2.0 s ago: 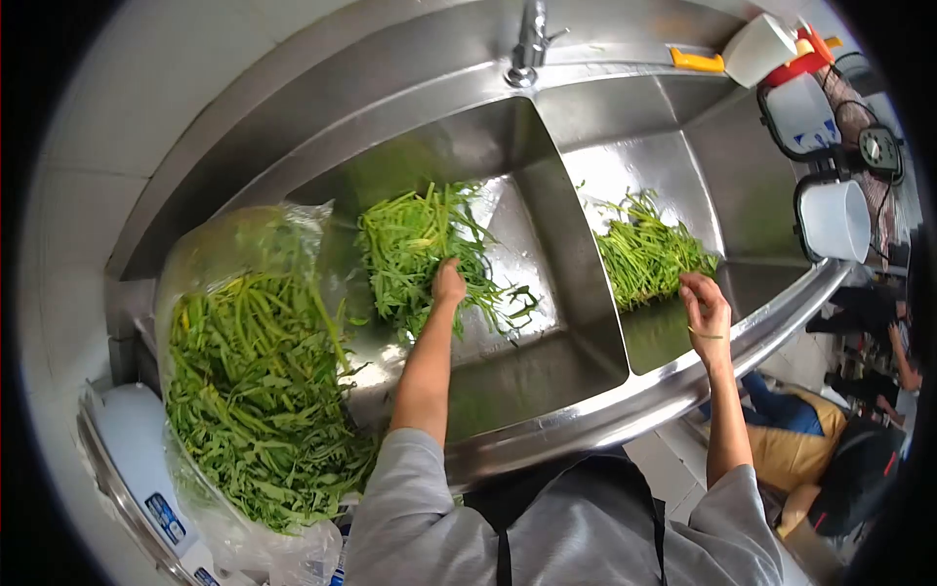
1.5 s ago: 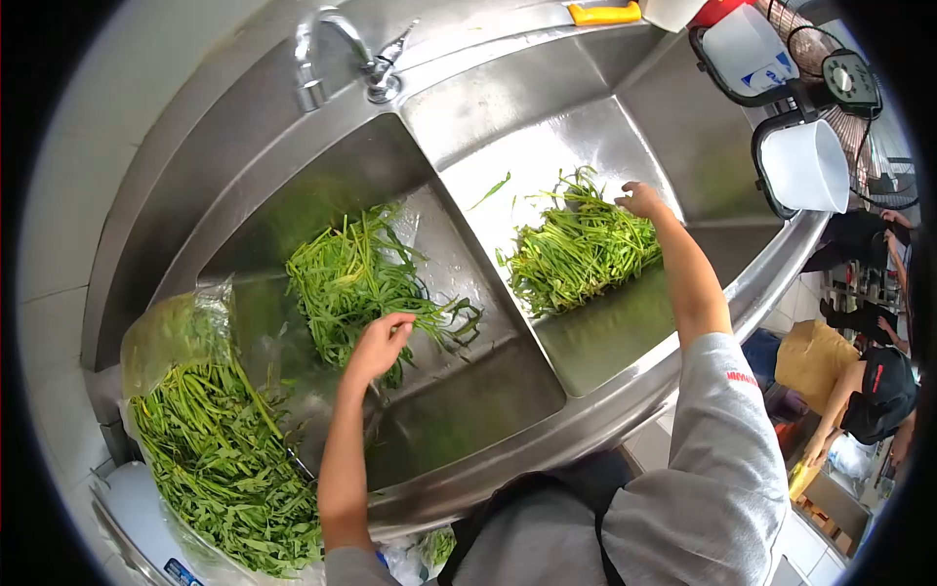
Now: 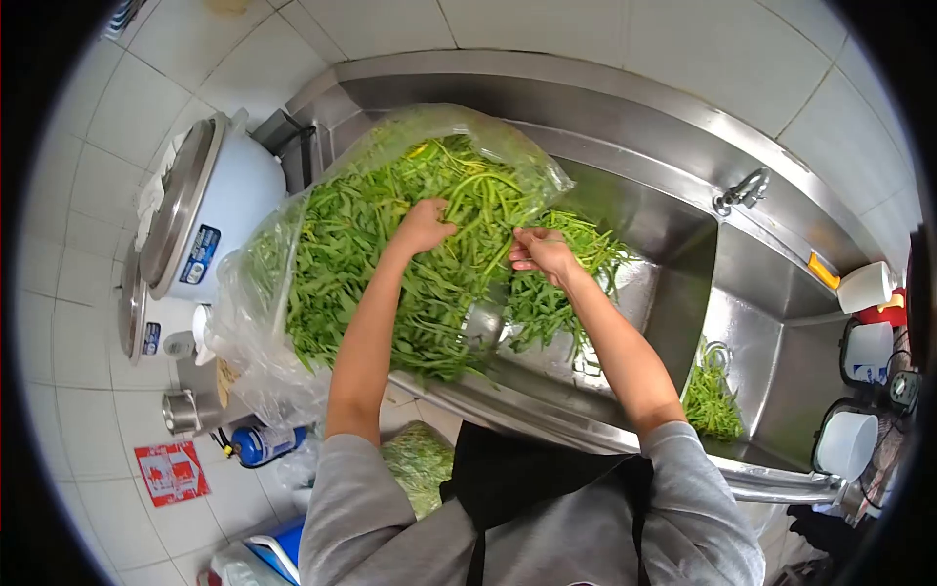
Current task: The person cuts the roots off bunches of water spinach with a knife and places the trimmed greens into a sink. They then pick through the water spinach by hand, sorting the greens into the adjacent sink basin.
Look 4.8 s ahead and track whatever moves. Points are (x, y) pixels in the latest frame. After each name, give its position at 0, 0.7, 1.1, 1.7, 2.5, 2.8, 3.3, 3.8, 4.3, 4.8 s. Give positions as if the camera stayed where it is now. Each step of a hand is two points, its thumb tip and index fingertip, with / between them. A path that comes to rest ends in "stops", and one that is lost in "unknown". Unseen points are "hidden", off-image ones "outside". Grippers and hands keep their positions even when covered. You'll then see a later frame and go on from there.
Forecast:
large bunch of water spinach: hidden hidden hidden hidden hidden hidden (464, 258) (443, 263) (398, 254) (460, 258)
left hand: (449, 225)/(436, 196) (435, 230)/(444, 214) (458, 261)/(458, 245) (508, 227)/(504, 196) (476, 273)/(479, 256) (390, 193)/(392, 186) (463, 289)/(461, 228) (436, 253)/(426, 213) (348, 245)/(353, 219) (455, 285)/(446, 229)
right hand: (517, 228)/(514, 238) (471, 208)/(529, 199) (463, 215)/(511, 205) (516, 232)/(538, 234) (494, 247)/(510, 250) (523, 243)/(521, 237) (493, 244)/(503, 239) (462, 222)/(469, 246) (423, 217)/(433, 231) (486, 258)/(471, 255)

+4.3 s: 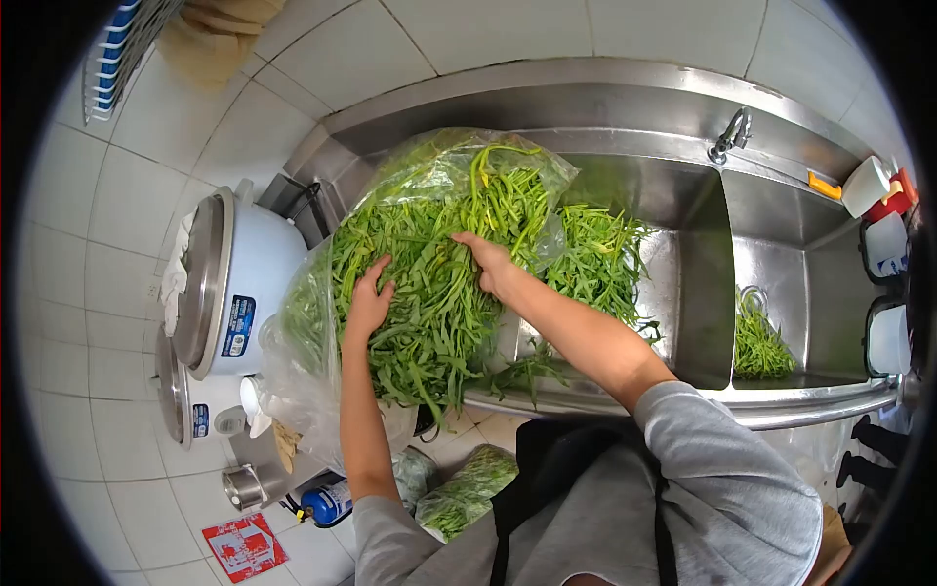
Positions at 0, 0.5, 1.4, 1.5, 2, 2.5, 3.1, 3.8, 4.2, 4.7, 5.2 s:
large bunch of water spinach: (439, 278) (498, 268) (460, 271) (455, 274) (456, 286) (447, 287) (439, 235) (501, 272) (514, 275) (540, 282) (497, 285)
left hand: (388, 282)/(387, 256) (501, 294)/(480, 243) (418, 258)/(404, 232) (422, 274)/(408, 242) (401, 307)/(393, 252) (400, 292)/(414, 247) (427, 234)/(416, 196) (474, 249)/(479, 254) (495, 274)/(491, 260) (457, 271)/(463, 260) (501, 255)/(477, 250)
right hand: (455, 238)/(464, 251) (521, 263)/(505, 265) (467, 244)/(482, 255) (466, 236)/(477, 249) (489, 251)/(508, 251) (460, 259)/(507, 254) (510, 238)/(506, 245) (518, 237)/(512, 240) (526, 225)/(508, 236) (554, 227)/(522, 238) (499, 238)/(505, 247)

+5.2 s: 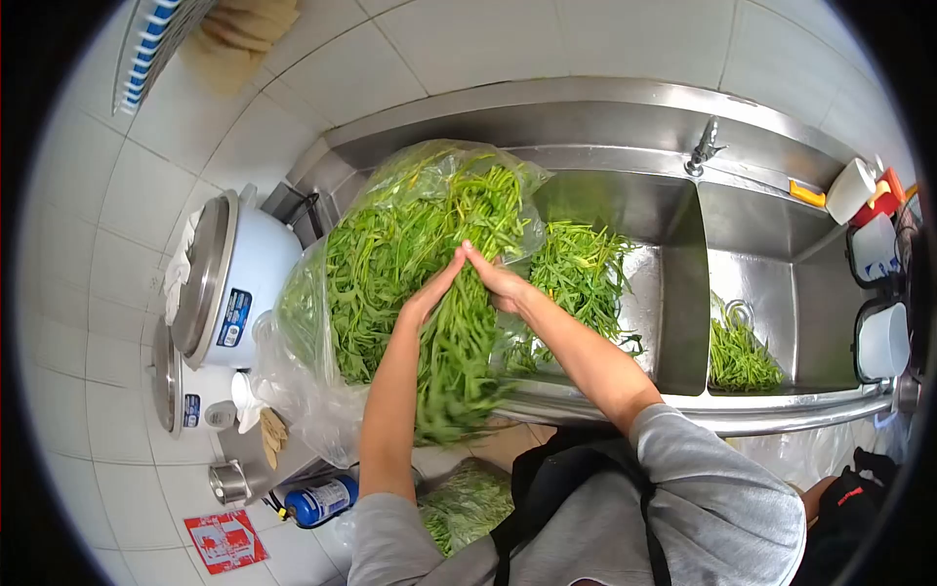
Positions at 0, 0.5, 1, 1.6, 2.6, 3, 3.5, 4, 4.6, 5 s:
large bunch of water spinach: (468, 286) (467, 279) (468, 267) (482, 281) (411, 267) (353, 226) (309, 238) (261, 261) (121, 343) (88, 363)
left hand: (469, 256)/(454, 255) (469, 283)/(456, 281) (483, 293)/(456, 291) (493, 296)/(476, 293) (412, 256)/(399, 247) (378, 252)/(364, 206) (377, 234)/(369, 227) (315, 242)/(303, 250) (128, 299)/(137, 302) (81, 330)/(87, 326)
right hand: (470, 241)/(481, 254) (517, 239)/(518, 255) (501, 193)/(507, 189) (476, 287)/(480, 257) (528, 308)/(543, 281) (503, 251)/(516, 203) (425, 243)/(471, 209) (422, 231)/(449, 202) (454, 227)/(459, 214) (456, 244)/(463, 230)

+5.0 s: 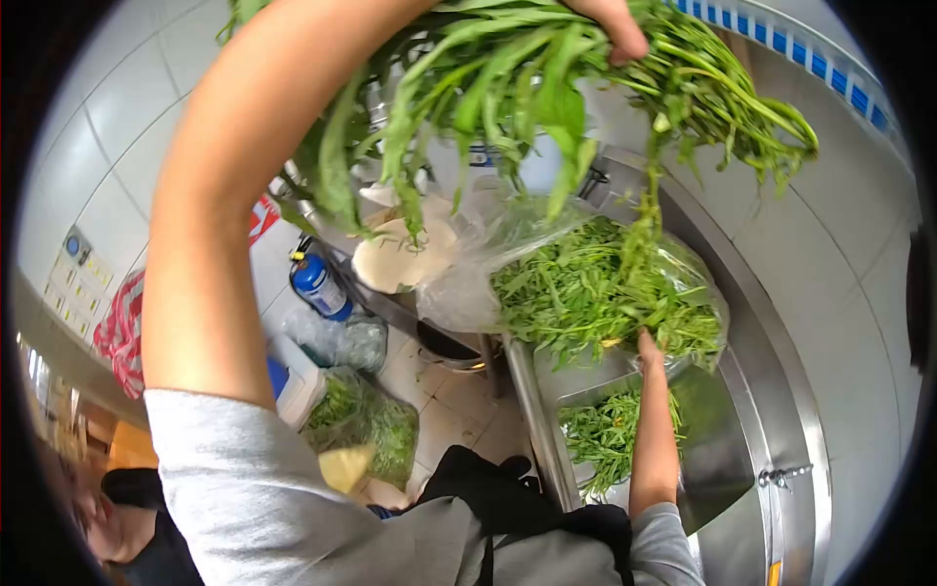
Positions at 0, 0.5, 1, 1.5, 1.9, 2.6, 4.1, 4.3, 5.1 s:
long knife with yellow handle: (776, 551) (776, 551) (776, 551) (776, 551) (776, 551) (776, 551) outside outside outside
large bunch of water spinach: (564, 59) outside (626, 206) (690, 226) (809, 410) (687, 555) (636, 564) (635, 559) (626, 549)
left hand: (627, 69)/(589, 55) outside (656, 187)/(647, 162) (707, 207)/(702, 204) (831, 444)/(852, 417) (679, 568)/(709, 551) outside stops
right hand: (638, 326)/(647, 326) (622, 369)/(628, 382) (700, 233)/(685, 231) (780, 231)/(768, 234) (855, 463)/(842, 384) (713, 568)/(714, 556) outside outside outside

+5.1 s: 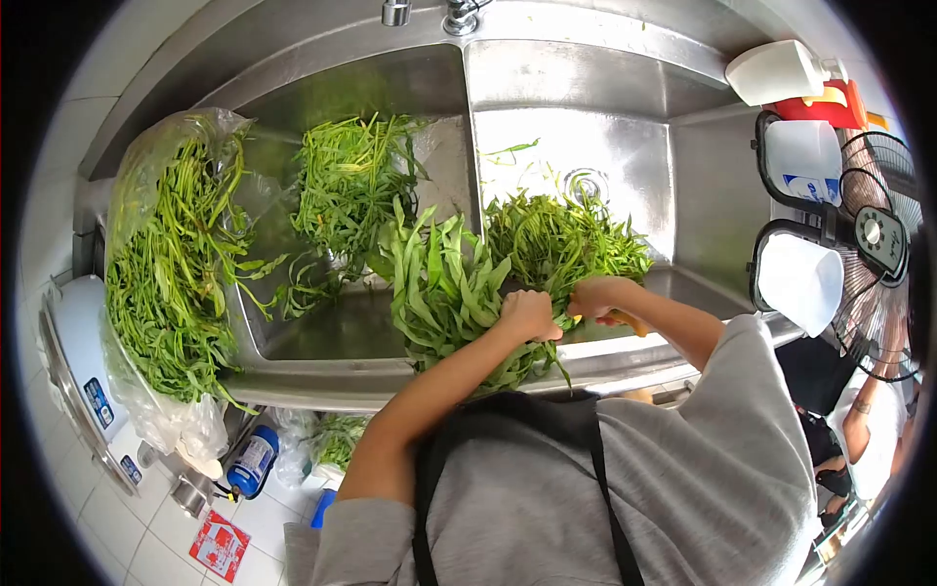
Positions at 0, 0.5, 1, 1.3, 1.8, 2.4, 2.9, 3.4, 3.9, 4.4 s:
long knife with yellow handle: (564, 311) (641, 325) (719, 109) (648, 50) (625, 32) stops
large bunch of water spinach: (461, 300) (466, 293) (477, 290) (445, 280) (434, 287) (413, 323) (220, 387) (310, 203) (340, 186) (340, 186)
left hand: (555, 336)/(533, 320) (552, 325)/(529, 316) (531, 261)/(527, 251) (456, 255)/(482, 244) (434, 261)/(467, 240) (432, 304)/(441, 263) (166, 369)/(192, 328) (305, 155)/(277, 136) (343, 206)/(346, 182) (375, 271)/(373, 270)
right hand: (572, 312)/(592, 319) (686, 335)/(695, 337) (773, 176)/(784, 167) (699, 90)/(704, 66) (567, 139)/(554, 97) (642, 150)/(628, 147) (600, 228)/(601, 225) (581, 255)/(593, 239) (434, 226)/(437, 225) (401, 274)/(402, 271)

